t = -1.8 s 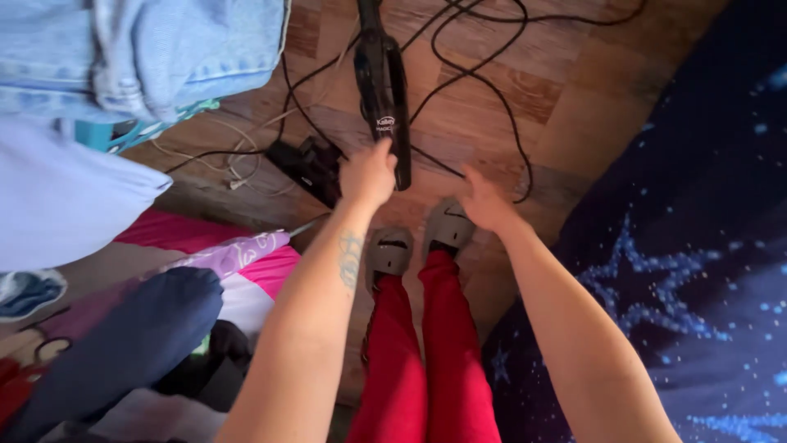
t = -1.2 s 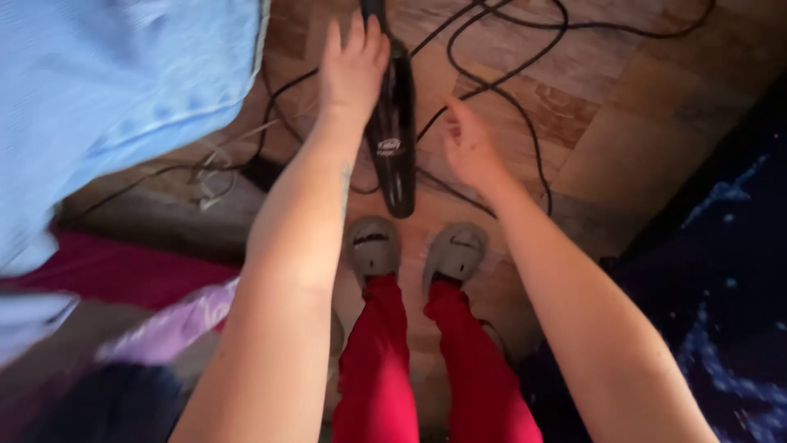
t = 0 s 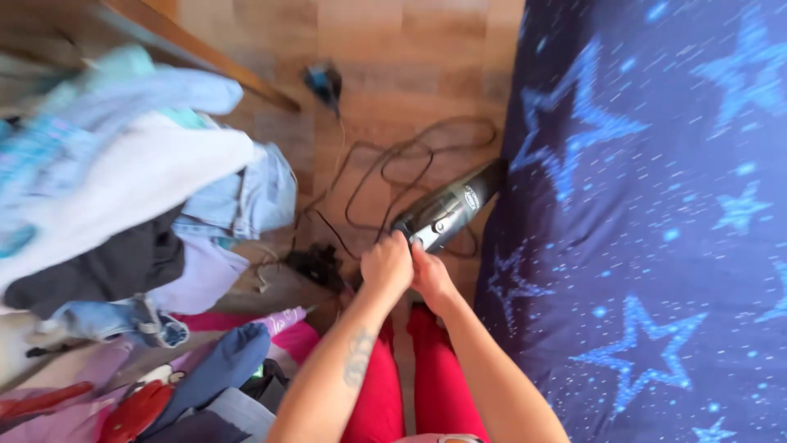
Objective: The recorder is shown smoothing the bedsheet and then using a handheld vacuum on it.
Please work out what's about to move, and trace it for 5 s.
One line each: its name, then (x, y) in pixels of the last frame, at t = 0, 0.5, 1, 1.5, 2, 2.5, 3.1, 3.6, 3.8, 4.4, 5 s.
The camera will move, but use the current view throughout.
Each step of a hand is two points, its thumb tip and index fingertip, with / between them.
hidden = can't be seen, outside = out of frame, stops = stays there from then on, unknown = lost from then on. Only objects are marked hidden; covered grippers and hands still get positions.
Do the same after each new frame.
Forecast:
black handheld vacuum: (443, 215) (479, 249) outside outside outside outside outside outside outside outside outside
left hand: (406, 248)/(397, 244) (472, 377)/(451, 320) outside outside outside outside outside outside outside outside outside
right hand: (415, 246)/(400, 252) (479, 318)/(442, 323) outside outside outside outside outside outside outside outside outside

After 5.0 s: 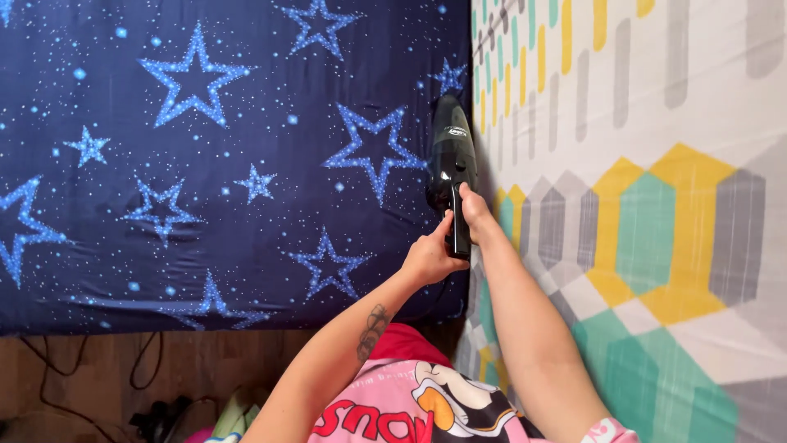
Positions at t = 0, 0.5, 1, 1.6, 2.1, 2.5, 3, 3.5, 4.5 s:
black handheld vacuum: (453, 164) (432, 213) (392, 306) (379, 290) (389, 201) (392, 138) (426, 196) (435, 238) (411, 164)
black vacuum power cord: (141, 363) (141, 363) (141, 363) (141, 363) (141, 363) (141, 363) (403, 307) (375, 346) (382, 267)
left hand: (465, 267)/(449, 209) (449, 324)/(431, 260) (418, 428)/(393, 347) (396, 405)/(376, 328) (409, 304)/(384, 247) (408, 229)/(367, 206) (419, 298)/(407, 297) (378, 349)/(358, 345) (372, 266)/(355, 260)
right hand: (464, 181)/(450, 205) (445, 220)/(434, 246) (414, 296)/(403, 319) (397, 281)/(387, 301) (400, 205)/(392, 229) (403, 163)/(388, 181) (431, 215)/(415, 233) (439, 254)/(425, 268) (420, 180)/(411, 203)

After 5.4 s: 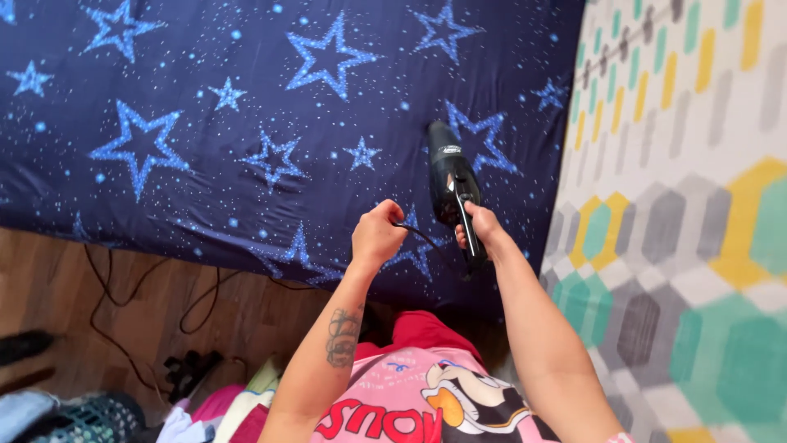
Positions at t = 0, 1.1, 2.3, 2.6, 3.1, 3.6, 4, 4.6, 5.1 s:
black handheld vacuum: (454, 183) (385, 178) (363, 121) (365, 156) (382, 245) (421, 275) (434, 213) (476, 249) (510, 304)
black vacuum power cord: (418, 233) (385, 236) (359, 232) (355, 247) (371, 288) (392, 297) (380, 279) (418, 288) (445, 315)
left hand: (399, 226)/(400, 217) (364, 228)/(351, 224) (312, 221)/(301, 236) (307, 238)/(294, 247) (321, 297)/(309, 294) (360, 307)/(338, 293) (355, 292)/(341, 290) (416, 297)/(402, 287) (462, 330)/(452, 315)
right hand: (468, 201)/(460, 223) (409, 196)/(409, 212) (384, 136)/(384, 156) (385, 169)/(386, 188) (403, 267)/(401, 280) (438, 296)/(434, 311) (446, 232)/(442, 255) (487, 273)/(481, 296) (515, 337)/(501, 353)

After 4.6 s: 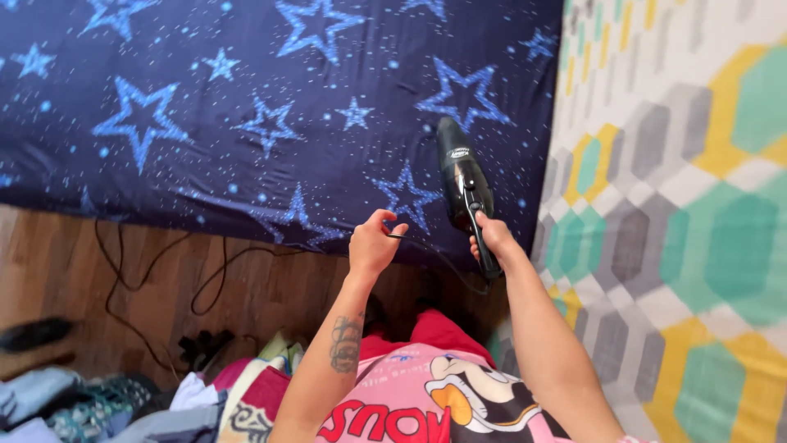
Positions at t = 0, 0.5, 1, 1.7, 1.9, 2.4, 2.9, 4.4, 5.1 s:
black handheld vacuum: (466, 187) (502, 240) (535, 197) (541, 196) (531, 234) (506, 298) (495, 284) (465, 282) (450, 179)
black vacuum power cord: (416, 244) (453, 276) (469, 246) (478, 254) (466, 283) (446, 328) (456, 313) (450, 320) (408, 288)
left hand: (405, 225)/(392, 218) (452, 255)/(442, 243) (461, 232)/(448, 220) (472, 231)/(463, 230) (465, 247)/(455, 249) (456, 295)/(448, 291) (466, 279)/(458, 276) (454, 277)/(442, 279) (391, 269)/(380, 268)
right hand: (478, 210)/(473, 233) (509, 271)/(497, 289) (541, 222)/(526, 238) (546, 223)/(531, 238) (532, 262)/(517, 278) (508, 333)/(491, 346) (512, 319)/(497, 334) (495, 288)/(497, 308) (476, 191)/(472, 211)

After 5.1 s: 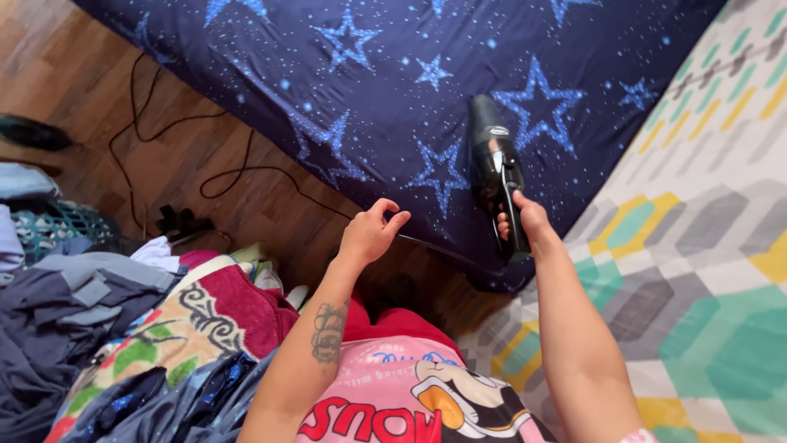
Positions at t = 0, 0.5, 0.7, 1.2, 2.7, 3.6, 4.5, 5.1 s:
black handheld vacuum: (497, 167) (469, 161) (442, 177) (376, 189) (387, 109) (446, 14) (453, 57) (506, 16)
black vacuum power cord: (413, 241) (398, 228) (395, 231) (350, 219) (369, 129) (380, 30) (393, 43) (424, 19)
left hand: (408, 214)/(395, 211) (388, 194)/(381, 198) (389, 193)/(382, 197) (345, 181)/(342, 188) (346, 83)/(346, 96) outside/(361, 10) outside/(398, 11) outside
right hand: (515, 190)/(502, 207) (489, 181)/(481, 201) (466, 200)/(461, 221) (404, 207)/(405, 226) (416, 122)/(420, 147) (455, 34)/(445, 55) (451, 86)/(434, 102) (507, 43)/(490, 61)

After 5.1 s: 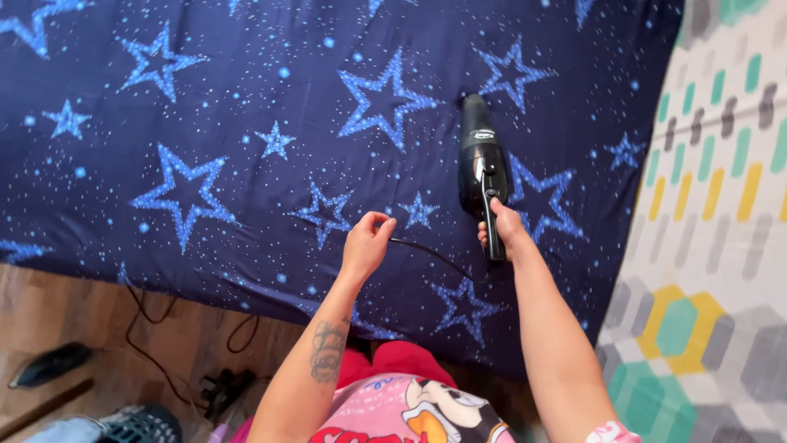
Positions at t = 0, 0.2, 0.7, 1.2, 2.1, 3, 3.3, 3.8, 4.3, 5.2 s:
black handheld vacuum: (483, 170) (478, 149) (419, 196) (358, 246) (361, 110) (314, 202) (318, 155) (308, 116) (282, 222) (312, 286)
black vacuum power cord: (416, 245) (402, 239) (364, 268) (294, 307) (286, 221) (263, 284) (258, 267) (257, 248) (250, 321) (275, 395)
left hand: (392, 220)/(387, 223) (375, 221)/(371, 226) (339, 239)/(337, 245) (276, 276)/(279, 279) (252, 214)/(257, 223) (231, 259)/(235, 264) (227, 254)/(231, 258) (223, 249)/(231, 255) (214, 306)/(220, 309) (242, 381)/(250, 378)
right hand: (495, 196)/(484, 218) (490, 172)/(481, 193) (433, 218)/(428, 242) (378, 269)/(369, 288) (375, 132)/(368, 154) (340, 222)/(336, 243) (340, 177)/(336, 199) (328, 135)/(326, 159) (306, 241)/(312, 263) (339, 303)/(338, 327)

